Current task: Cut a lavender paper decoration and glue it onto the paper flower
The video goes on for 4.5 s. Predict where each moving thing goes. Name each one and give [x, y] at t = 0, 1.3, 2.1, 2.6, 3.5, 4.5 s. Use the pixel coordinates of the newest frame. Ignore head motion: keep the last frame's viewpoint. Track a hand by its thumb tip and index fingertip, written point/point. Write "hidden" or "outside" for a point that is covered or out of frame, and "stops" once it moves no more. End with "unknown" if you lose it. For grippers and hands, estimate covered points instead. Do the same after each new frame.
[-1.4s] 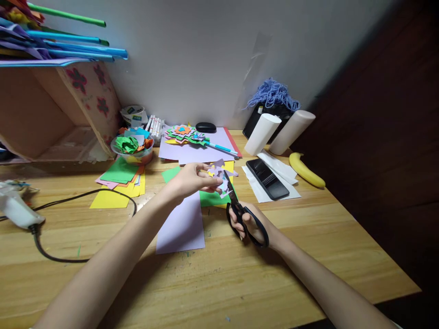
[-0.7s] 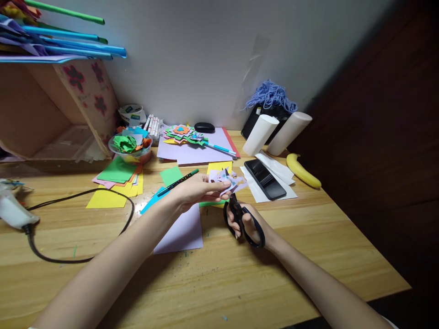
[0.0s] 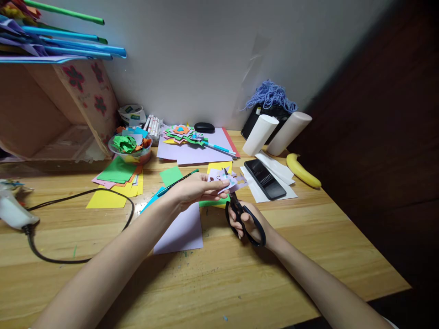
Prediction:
black scissors: [238, 209] [237, 208] [236, 212] [237, 212] [231, 219] [232, 219]
small lavender paper with cutouts: [226, 181] [220, 170] [219, 170] [220, 172] [210, 184] [205, 184]
left hand: [233, 184]/[230, 188] [223, 169]/[217, 175] [225, 169]/[211, 161] [228, 177]/[212, 166] [217, 174]/[210, 169] [212, 185]/[210, 180]
right hand: [244, 216]/[234, 219] [241, 218]/[235, 219] [246, 223]/[232, 223] [248, 219]/[232, 224] [245, 231]/[234, 232] [250, 226]/[236, 232]

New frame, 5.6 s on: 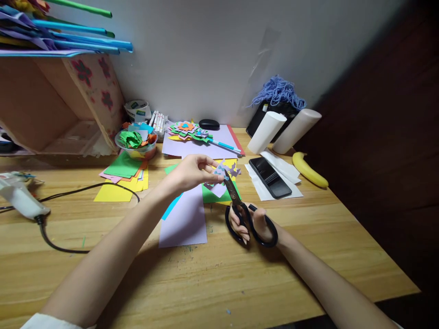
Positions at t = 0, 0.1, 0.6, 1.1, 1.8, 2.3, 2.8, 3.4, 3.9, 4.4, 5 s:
small lavender paper with cutouts: [222, 176] [222, 176] [223, 176] [221, 176] [228, 165] [230, 165] [227, 165] [226, 165] [228, 166] [230, 166] [233, 164]
left hand: [228, 181]/[222, 171] [229, 180]/[222, 171] [224, 178]/[222, 169] [223, 173]/[219, 165] [226, 163]/[219, 174] [227, 171]/[225, 176] [231, 176]/[227, 183] [232, 177]/[227, 184] [231, 174]/[226, 181] [230, 173]/[225, 181] [228, 169]/[225, 178]
right hand: [264, 213]/[237, 223] [266, 212]/[238, 222] [262, 213]/[239, 222] [261, 217]/[241, 223] [261, 206]/[240, 216] [259, 207]/[238, 217] [266, 210]/[238, 217] [261, 209]/[237, 218] [259, 211]/[238, 217] [257, 212]/[239, 217] [251, 211]/[238, 217]

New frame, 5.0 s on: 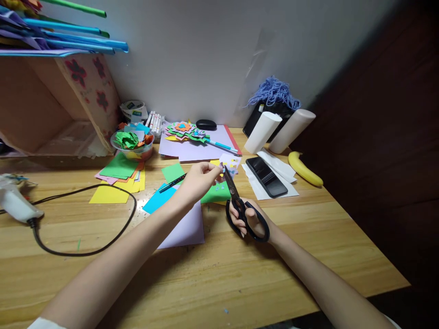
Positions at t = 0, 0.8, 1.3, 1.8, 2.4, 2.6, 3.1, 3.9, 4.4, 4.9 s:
small lavender paper with cutouts: [229, 164] [230, 164] [227, 170] [230, 174] stops
left hand: [224, 169]/[222, 178] [224, 171]/[222, 179] [220, 175]/[218, 180] [223, 179]/[218, 186] [224, 179]/[214, 187] [223, 178]/[214, 187] [220, 179]/[214, 187] stops
right hand: [248, 211]/[235, 217] [252, 210]/[236, 217] [258, 211]/[232, 221] [258, 209]/[233, 222] [257, 212]/[236, 222] [255, 213]/[235, 222] [254, 213]/[236, 220] [248, 220]/[237, 220] [261, 217]/[236, 222] [247, 218]/[236, 220]

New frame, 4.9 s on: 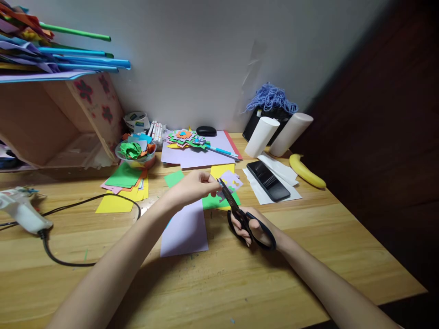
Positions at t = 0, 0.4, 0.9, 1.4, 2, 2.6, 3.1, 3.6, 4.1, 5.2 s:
black scissors: [241, 217] [239, 216] [240, 214] [240, 215] [241, 215] [242, 215] [242, 215] [241, 214] [246, 210] [252, 202]
small lavender paper with cutouts: [230, 182] [230, 182] [233, 181] [234, 181] [235, 181] [236, 182] [235, 179] [236, 178] [238, 178] [221, 182]
left hand: [222, 189]/[214, 196] [222, 188]/[216, 194] [225, 181]/[219, 189] [225, 184]/[222, 189] [224, 187]/[221, 191] [226, 187]/[224, 190] [226, 187]/[225, 191] [229, 187]/[226, 193] [207, 187]/[202, 191] [229, 183]/[222, 190]
right hand: [249, 224]/[239, 226] [249, 227]/[239, 226] [242, 229]/[239, 225] [241, 233]/[240, 228] [255, 233]/[239, 226] [257, 230]/[239, 227] [254, 232]/[239, 226] [245, 232]/[238, 224] [252, 224]/[242, 222] [273, 208]/[240, 217]

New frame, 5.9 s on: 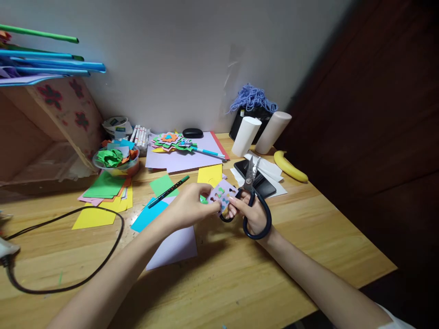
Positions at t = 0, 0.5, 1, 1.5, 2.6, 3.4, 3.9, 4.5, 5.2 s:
black scissors: [248, 194] [237, 198] [226, 214] [228, 211] [227, 210] [227, 214] stops
small lavender paper with cutouts: [223, 196] [199, 177] [211, 179] [214, 183] [212, 180] [214, 179] [214, 181] [213, 181] [210, 179]
left hand: [221, 203]/[221, 207] [208, 177]/[204, 183] [219, 188]/[214, 194] [222, 192]/[221, 196] [216, 189]/[211, 196] [215, 182]/[209, 188] [215, 181]/[208, 186] [216, 180]/[207, 181] [215, 180]/[208, 186]
right hand: [228, 197]/[232, 207] [253, 193]/[221, 209] [245, 216]/[212, 229] [245, 214]/[214, 225] [248, 220]/[221, 226] [245, 223]/[222, 228] [241, 226]/[223, 231] [245, 222]/[226, 231] [244, 222]/[225, 231]

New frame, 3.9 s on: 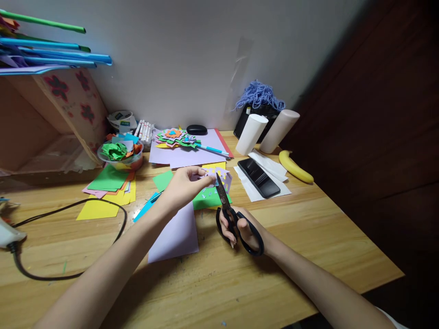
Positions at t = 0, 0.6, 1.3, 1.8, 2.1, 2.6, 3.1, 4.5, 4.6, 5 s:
left hand: [219, 177]/[212, 183] [221, 176]/[212, 178] [220, 176]/[212, 182] [221, 188]/[221, 188] [221, 183]/[219, 186] [216, 181]/[214, 186] [211, 176]/[209, 181] [215, 185]/[212, 190] [216, 185]/[212, 191] [213, 184]/[208, 191]
right hand: [245, 223]/[226, 228] [250, 220]/[228, 228] [248, 220]/[227, 228] [250, 217]/[228, 224] [248, 217]/[228, 224] [245, 218]/[229, 224] [240, 221]/[229, 225] [252, 214]/[226, 227] stops

